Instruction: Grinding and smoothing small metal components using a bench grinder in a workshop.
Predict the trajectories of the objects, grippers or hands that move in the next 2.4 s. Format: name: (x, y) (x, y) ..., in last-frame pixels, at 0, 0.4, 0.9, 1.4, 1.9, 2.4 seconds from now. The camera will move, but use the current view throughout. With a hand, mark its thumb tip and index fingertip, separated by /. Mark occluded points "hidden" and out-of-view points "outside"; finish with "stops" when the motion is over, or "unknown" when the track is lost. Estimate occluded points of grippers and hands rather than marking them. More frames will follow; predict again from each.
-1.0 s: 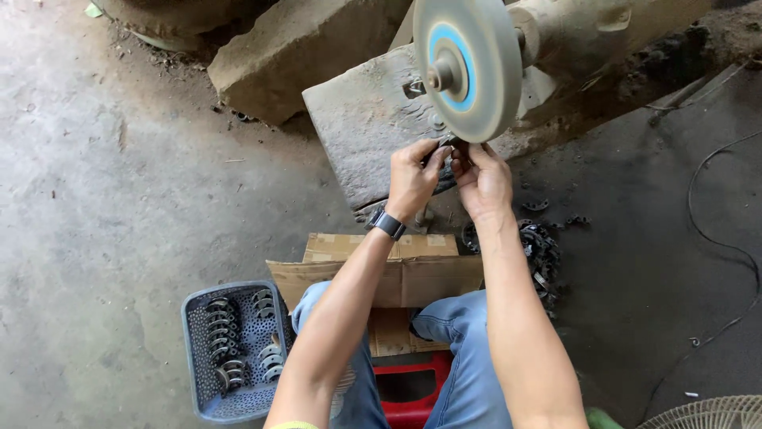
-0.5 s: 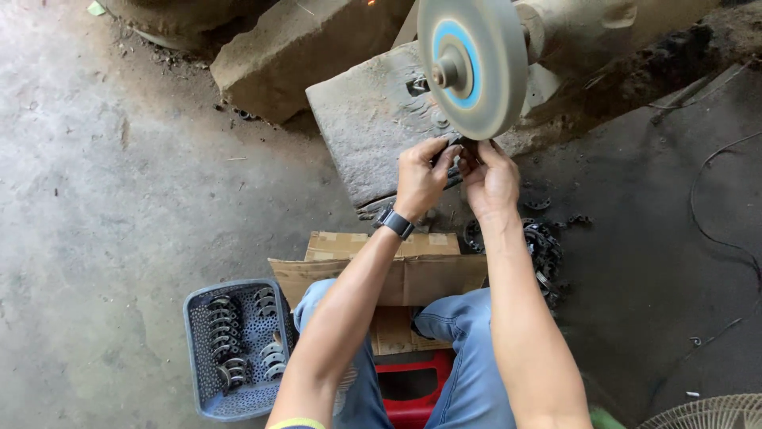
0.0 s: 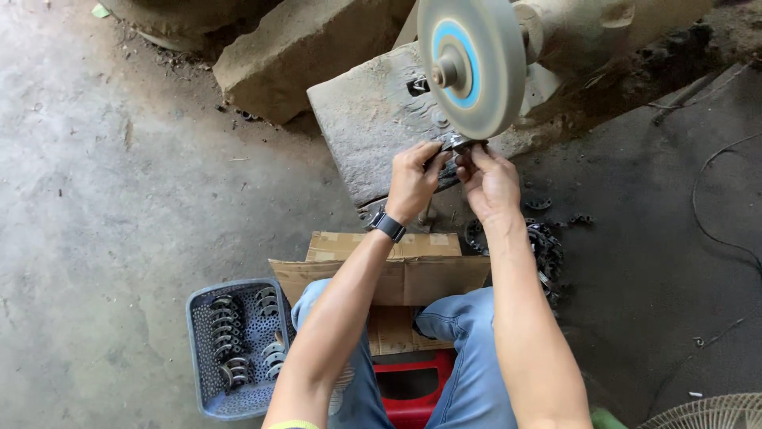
left hand: (445, 154)/(444, 147) (457, 148)/(453, 145) (463, 147)/(458, 148) (441, 153)/(440, 140) (446, 141)/(444, 135) (445, 136)/(443, 130)
right hand: (476, 145)/(469, 140) (488, 138)/(478, 132) (494, 135)/(485, 129) (473, 144)/(468, 134) (470, 143)/(460, 141) (469, 140)/(461, 140)

